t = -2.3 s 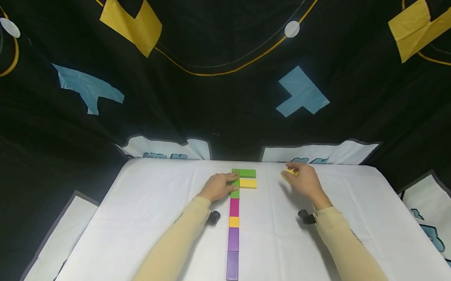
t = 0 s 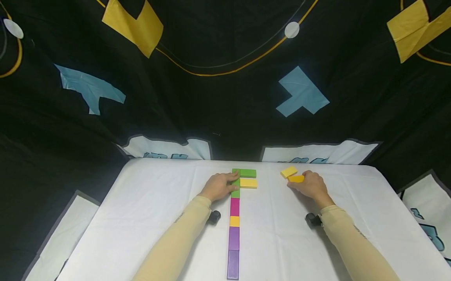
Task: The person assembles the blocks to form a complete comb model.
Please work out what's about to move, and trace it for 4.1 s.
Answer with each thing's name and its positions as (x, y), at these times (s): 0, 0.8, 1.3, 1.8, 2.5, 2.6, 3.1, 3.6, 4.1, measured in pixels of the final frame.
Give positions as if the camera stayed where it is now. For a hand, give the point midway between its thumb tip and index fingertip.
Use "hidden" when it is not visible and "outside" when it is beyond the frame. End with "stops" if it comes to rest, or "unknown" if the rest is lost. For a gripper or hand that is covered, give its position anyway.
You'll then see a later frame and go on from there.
orange rectangular block: (296, 179) (296, 177) (293, 178) (287, 180) (274, 185) (273, 186) (264, 190) (255, 193) (253, 196)
right hand: (291, 180) (291, 178) (287, 178) (281, 181) (269, 187) (267, 187) (258, 191) (250, 196) (248, 198)

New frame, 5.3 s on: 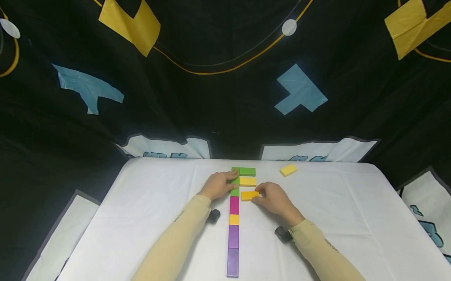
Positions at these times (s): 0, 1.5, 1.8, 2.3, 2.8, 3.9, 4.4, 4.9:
right hand: (249, 195) (247, 195) (247, 194) (254, 188) (281, 168) stops

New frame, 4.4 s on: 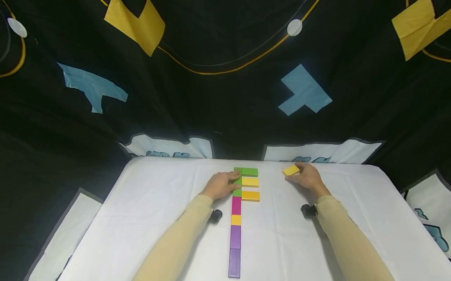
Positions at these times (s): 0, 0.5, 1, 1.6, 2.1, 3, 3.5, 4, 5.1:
light yellow rectangular block: (291, 170) (291, 171) (291, 172) (287, 173) (283, 180) (275, 191) (269, 197) (262, 205) (259, 211)
right hand: (286, 170) (286, 170) (286, 171) (281, 174) (278, 180) (269, 191) (262, 197) (255, 206) (257, 208)

